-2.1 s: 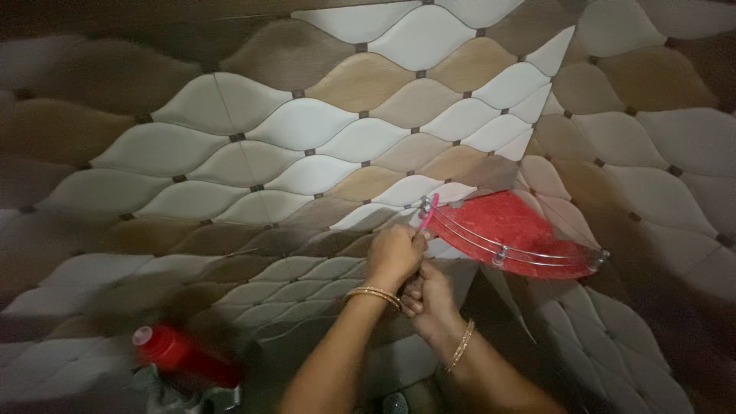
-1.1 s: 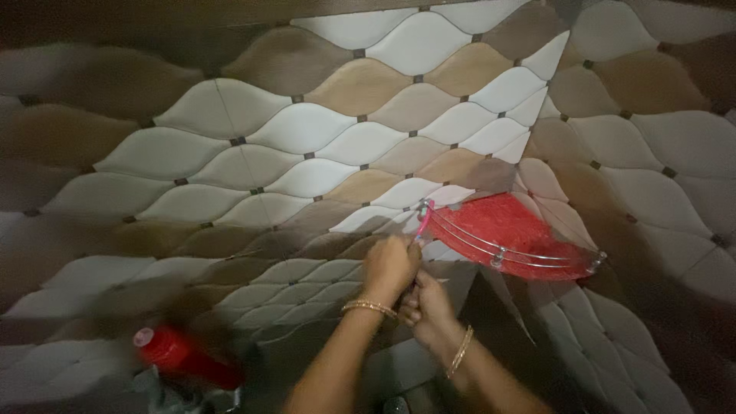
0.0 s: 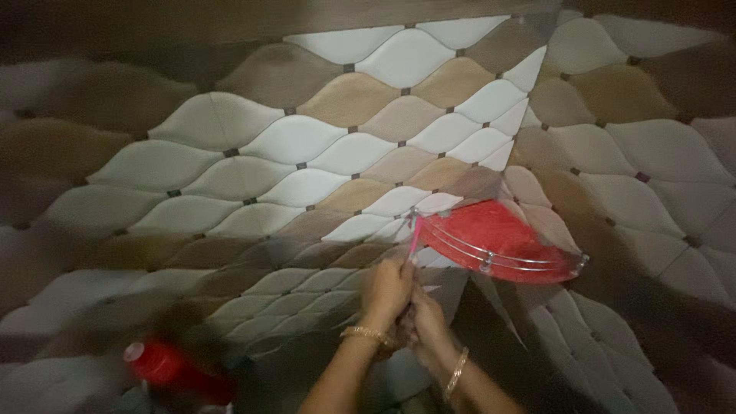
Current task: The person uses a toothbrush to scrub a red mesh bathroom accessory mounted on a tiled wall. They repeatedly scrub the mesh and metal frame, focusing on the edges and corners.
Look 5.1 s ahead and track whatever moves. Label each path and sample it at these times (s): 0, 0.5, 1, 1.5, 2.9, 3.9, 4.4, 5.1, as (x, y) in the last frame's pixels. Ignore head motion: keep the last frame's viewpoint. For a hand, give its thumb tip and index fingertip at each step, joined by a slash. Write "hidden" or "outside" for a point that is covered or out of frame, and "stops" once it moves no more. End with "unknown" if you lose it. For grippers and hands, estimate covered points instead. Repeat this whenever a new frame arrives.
pink and blue toothbrush: (411, 258) (417, 254) (416, 243) (415, 246) (419, 254) (419, 250) (422, 256) (431, 257)
left hand: (413, 264)/(406, 273) (418, 257)/(418, 270) (419, 242)/(418, 257) (416, 246)/(415, 261) (418, 254)/(427, 270) (417, 249)/(427, 265) (422, 257)/(430, 274) (431, 257)/(439, 276)
right hand: (417, 284)/(404, 304) (418, 278)/(403, 276) (415, 262)/(398, 264) (413, 270)/(397, 270) (419, 282)/(416, 283) (421, 278)/(423, 285) (421, 285)/(421, 291) (432, 287)/(429, 288)

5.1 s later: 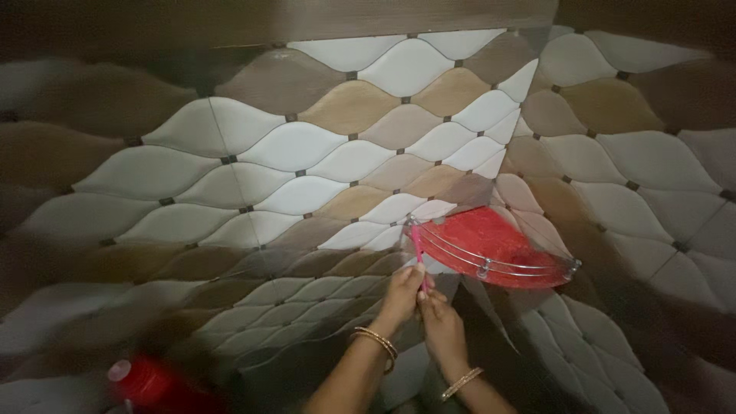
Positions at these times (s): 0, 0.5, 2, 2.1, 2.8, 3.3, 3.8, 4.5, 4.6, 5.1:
pink and blue toothbrush: (421, 266) (419, 262) (424, 264) (426, 267) (420, 261) (414, 269) (432, 263) (434, 268) (437, 270) (439, 277)
left hand: (420, 266)/(428, 284) (417, 262)/(426, 278) (421, 253)/(430, 270) (421, 253)/(433, 271) (416, 249)/(430, 266) (414, 269)/(428, 283) (424, 256)/(449, 267) (427, 268)/(443, 272) (429, 267)/(448, 273) (431, 277)/(449, 286)
right hand: (423, 295)/(419, 297) (423, 291)/(420, 291) (440, 279)/(431, 296) (441, 280)/(432, 296) (440, 278)/(434, 296) (434, 297)/(429, 316) (448, 289)/(449, 294) (444, 298)/(444, 292) (446, 296)/(443, 290) (446, 314)/(443, 302)

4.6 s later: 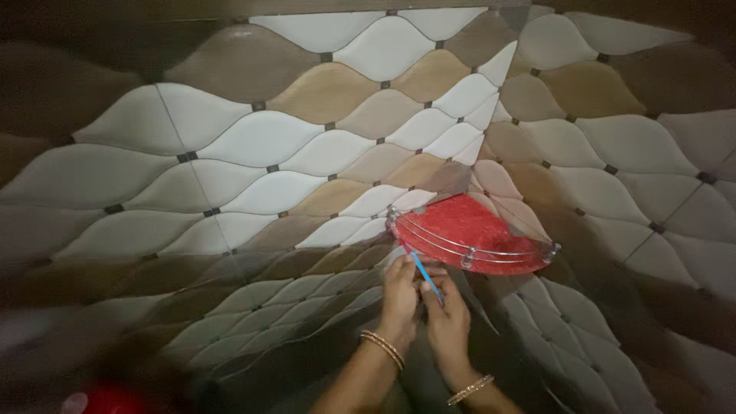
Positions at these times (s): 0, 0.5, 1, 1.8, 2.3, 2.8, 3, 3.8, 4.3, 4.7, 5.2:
pink and blue toothbrush: (415, 259) (418, 266) (436, 278) (478, 300) (482, 303) (512, 290) (484, 285) (467, 274) (482, 282) (444, 273) (460, 271)
left hand: (408, 257)/(426, 261) (410, 266)/(428, 274) (431, 275)/(448, 283) (473, 297)/(487, 311) (476, 293)/(493, 307) (509, 283)/(522, 295) (477, 282)/(494, 290) (471, 280)/(477, 278) (478, 276)/(487, 276) (439, 266)/(446, 261) (460, 275)/(471, 272)
right hand: (426, 285)/(423, 279) (427, 303)/(423, 291) (443, 324)/(438, 307) (474, 344)/(471, 325) (486, 348)/(481, 335) (513, 326)/(507, 312) (492, 324)/(486, 306) (481, 307)/(470, 291) (486, 299)/(478, 289) (448, 287)/(441, 280) (474, 298)/(462, 292)

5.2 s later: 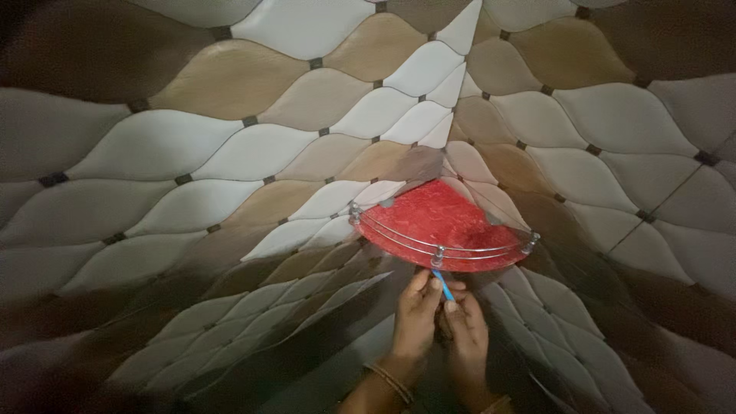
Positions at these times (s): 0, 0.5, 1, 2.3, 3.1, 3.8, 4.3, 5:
pink and blue toothbrush: (437, 274) (457, 276) hidden (552, 313) (550, 313) (529, 309) (513, 309) (491, 310)
left hand: (437, 278)/(449, 274) (450, 265)/(457, 259) (444, 245)/(442, 242) (558, 325)/(571, 330) (548, 335)/(551, 320) (533, 322)/(536, 326) (513, 319)/(520, 330) (489, 321)/(503, 323)
right hand: (452, 303)/(440, 296) (464, 275)/(461, 263) (461, 250)/(457, 238) (563, 357)/(548, 341) (547, 354)/(532, 343) (540, 363)/(547, 332) (521, 358)/(527, 337) (499, 359)/(507, 328)

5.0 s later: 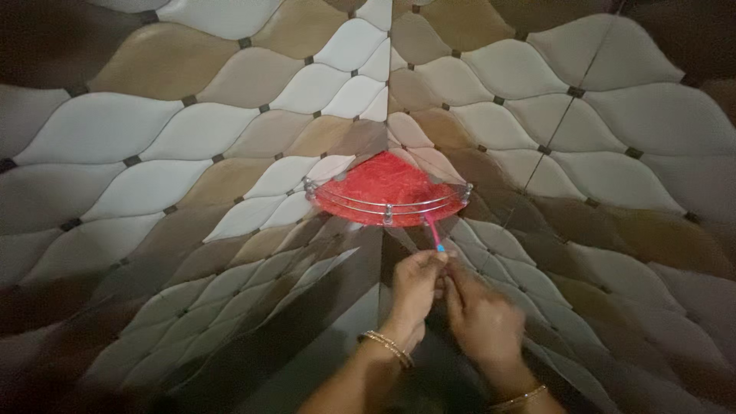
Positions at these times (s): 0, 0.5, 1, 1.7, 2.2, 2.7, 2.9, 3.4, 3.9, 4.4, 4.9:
pink and blue toothbrush: (439, 247) (438, 250) (411, 262) (398, 243) (397, 239) (366, 236) (379, 244) (350, 237) (347, 228) (329, 226) (326, 222)
left hand: (440, 258)/(453, 258) (442, 255)/(454, 257) (415, 273)/(430, 273) (400, 251)/(416, 251) (397, 243)/(415, 243) (366, 239)/(381, 240) (383, 250)/(397, 259) (352, 238)/(364, 245) (349, 228)/(356, 241) (330, 225)/(335, 241) (327, 223)/(328, 236)
right hand: (449, 285)/(453, 258) (446, 283)/(449, 261) (422, 299)/(426, 271) (406, 284)/(409, 248) (407, 276)/(408, 241) (375, 270)/(375, 238) (390, 287)/(389, 246) (362, 272)/(359, 238) (356, 260)/(359, 231) (340, 255)/(342, 238) (328, 249)/(333, 228)

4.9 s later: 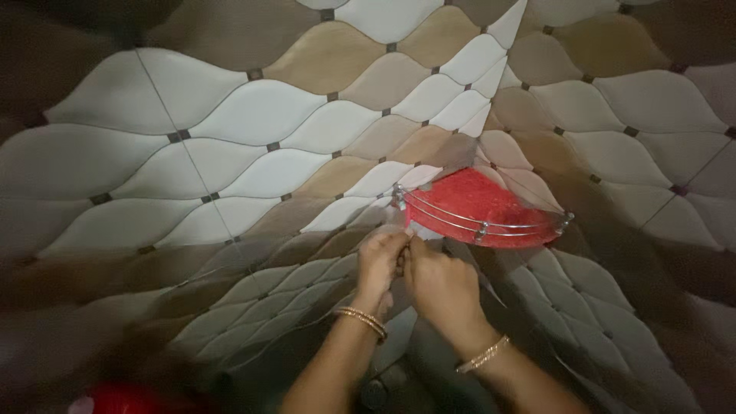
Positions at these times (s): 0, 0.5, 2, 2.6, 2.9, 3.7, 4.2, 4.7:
pink and blue toothbrush: (408, 231) (411, 229) (414, 229) (414, 225) (418, 227) (416, 220) (418, 220) (416, 214)
left hand: (407, 231)/(406, 244) (409, 227)/(408, 241) (416, 226)/(424, 238) (417, 223)/(426, 236) (420, 224)/(426, 241) (417, 221)/(427, 230) stops
right hand: (410, 258)/(415, 238) (417, 260)/(420, 240) (430, 258)/(424, 232) (434, 258)/(431, 233) (433, 257)/(436, 245) (437, 257)/(432, 230) (438, 255)/(435, 228) (433, 246)/(435, 228)

